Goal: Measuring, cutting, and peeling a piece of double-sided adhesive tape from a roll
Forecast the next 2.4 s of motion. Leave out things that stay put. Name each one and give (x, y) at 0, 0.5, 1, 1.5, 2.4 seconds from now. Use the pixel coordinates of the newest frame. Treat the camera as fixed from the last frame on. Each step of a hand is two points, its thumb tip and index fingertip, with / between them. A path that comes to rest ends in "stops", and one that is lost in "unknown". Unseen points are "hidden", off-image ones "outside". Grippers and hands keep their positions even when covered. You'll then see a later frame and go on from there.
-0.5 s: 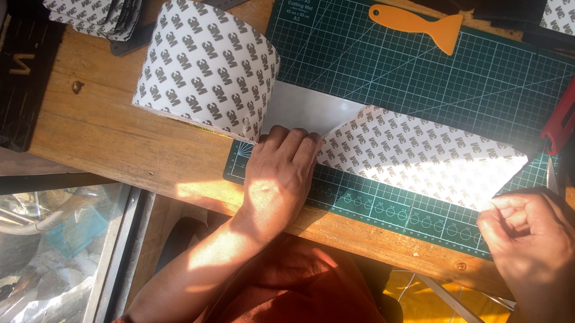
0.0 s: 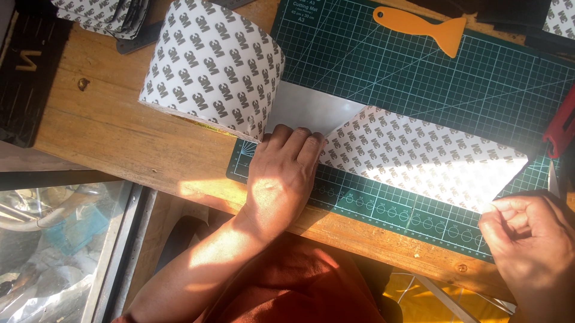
left hand: (315, 143)/(316, 144) (319, 140)/(314, 144) (303, 153)/(330, 142) (328, 175)/(358, 147) (363, 172)/(369, 127)
right hand: (492, 214)/(491, 214) (494, 214)/(493, 212) (490, 218)/(491, 218) (477, 223)/(485, 197) (445, 197)/(473, 162)

